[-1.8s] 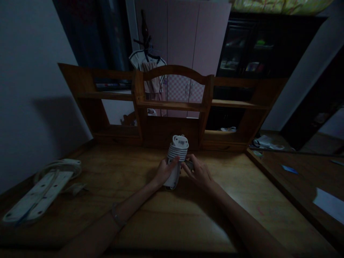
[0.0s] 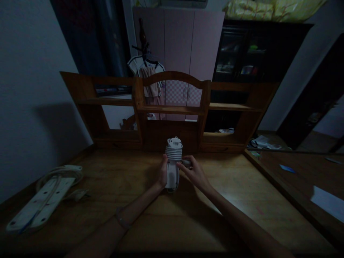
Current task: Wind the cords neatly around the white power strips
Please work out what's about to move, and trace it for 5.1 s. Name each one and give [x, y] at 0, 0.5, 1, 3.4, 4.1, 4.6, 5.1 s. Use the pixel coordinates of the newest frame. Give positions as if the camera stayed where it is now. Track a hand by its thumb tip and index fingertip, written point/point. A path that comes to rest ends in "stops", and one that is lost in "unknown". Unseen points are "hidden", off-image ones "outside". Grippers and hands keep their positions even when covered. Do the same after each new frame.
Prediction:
white power strip with gray cord: [173, 164] [183, 167] [184, 166] [240, 168] stops
white power strip with cream cord: [46, 200] [46, 200] [46, 200] [46, 200] [46, 200] [81, 181] [106, 168]
left hand: [165, 155]/[177, 162] [169, 157]/[188, 162] [171, 158]/[188, 161] [178, 164]/[181, 155] [132, 174]/[131, 161] unknown
right hand: [179, 165]/[182, 160] [181, 162]/[187, 156] [177, 166]/[186, 154] unknown

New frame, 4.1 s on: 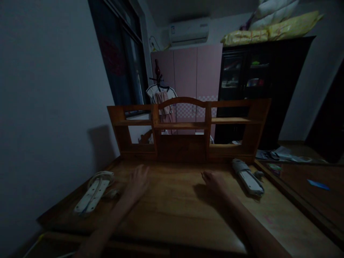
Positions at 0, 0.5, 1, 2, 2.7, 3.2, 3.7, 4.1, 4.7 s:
white power strip with cream cord: [94, 193] [115, 183] [131, 174] [190, 168] [187, 168] [189, 171] [188, 169] [179, 164] [183, 164]
right hand: [203, 175]/[205, 181] [206, 176]/[207, 183] [204, 177]/[205, 183] [203, 175]/[203, 167] [202, 173]/[205, 157] [211, 166]/[206, 161] [224, 163]/[214, 169] [216, 164]/[213, 163] [209, 165]/[202, 166]

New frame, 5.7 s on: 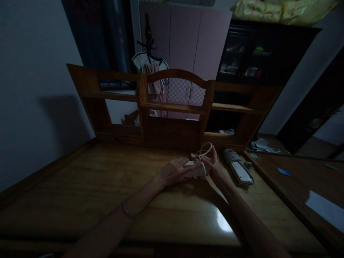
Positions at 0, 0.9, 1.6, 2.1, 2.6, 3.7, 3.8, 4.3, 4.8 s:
white power strip with cream cord: [189, 170] [183, 160] [186, 162] [186, 162] [191, 168] [186, 163] [184, 160] stops
left hand: [189, 180]/[199, 163] [185, 167]/[184, 147] [189, 172]/[189, 151] [189, 172]/[189, 151] [188, 179]/[196, 158] [187, 172]/[188, 151] [186, 169]/[186, 149] [183, 166]/[182, 146] [186, 168]/[185, 147]
right hand: [204, 159]/[213, 146] [209, 157]/[210, 145] [208, 156]/[203, 156] [215, 154]/[214, 148] [210, 155]/[203, 155] [215, 153]/[208, 152] [216, 152]/[209, 152] [212, 153]/[206, 152] [202, 159]/[199, 155]

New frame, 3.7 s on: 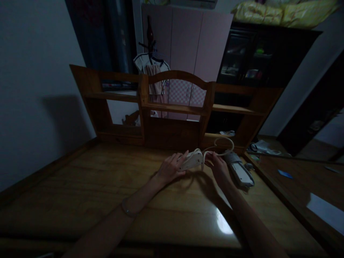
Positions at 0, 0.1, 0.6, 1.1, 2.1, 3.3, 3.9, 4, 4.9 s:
left hand: [187, 173]/[189, 152] [186, 170]/[187, 150] [183, 166]/[183, 146] [186, 169]/[185, 148] stops
right hand: [215, 154]/[209, 154] [217, 153]/[209, 153] [213, 154]/[206, 153] [202, 161]/[199, 156] [202, 162]/[202, 155] [203, 162]/[201, 158] [203, 161]/[201, 161] [203, 161]/[202, 162] [203, 161]/[208, 168]

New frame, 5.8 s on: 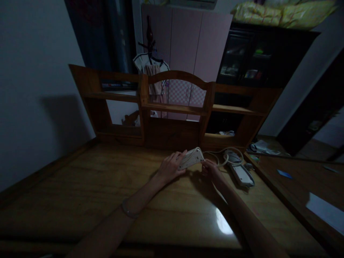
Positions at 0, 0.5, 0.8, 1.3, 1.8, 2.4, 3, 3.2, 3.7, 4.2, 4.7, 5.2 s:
white power strip with cream cord: [185, 161] [186, 161] [185, 161] [186, 161] [187, 162] [184, 161] [184, 161] [190, 165] [185, 162] [178, 160] [178, 161] [185, 172]
left hand: [186, 170]/[188, 151] [186, 170]/[188, 151] [186, 170]/[188, 151] [187, 170]/[188, 151] [187, 172]/[188, 150] [185, 168]/[188, 150] [188, 171]/[191, 153] [189, 174]/[194, 159] [189, 170]/[192, 153] [182, 166]/[188, 150] [182, 168]/[188, 151] [192, 181]/[198, 167]
right hand: [203, 163]/[205, 167] [201, 163]/[206, 171] [202, 162]/[204, 170] [204, 161]/[201, 160] [207, 156]/[200, 165] [210, 157]/[202, 155] [209, 160]/[209, 146] [204, 168]/[204, 152] [198, 170]/[198, 166] [199, 170]/[198, 170] [196, 171]/[197, 170] [198, 169]/[204, 176]

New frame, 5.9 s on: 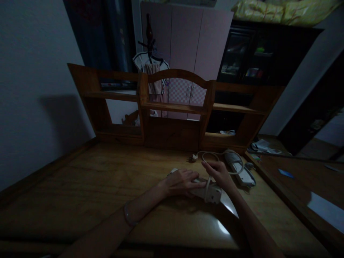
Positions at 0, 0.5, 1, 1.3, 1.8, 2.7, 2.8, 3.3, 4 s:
white power strip with cream cord: [197, 186] [198, 182] [189, 164] stops
left hand: [197, 196]/[206, 183] [198, 195]/[204, 170] [193, 172]/[188, 149] [192, 170]/[187, 149] [192, 171]/[189, 153] stops
right hand: [204, 164]/[213, 174] [206, 160]/[207, 173] [205, 165]/[203, 168] [199, 167]/[199, 168] [198, 167]/[202, 171] [198, 167]/[204, 171] [198, 168]/[204, 172] stops

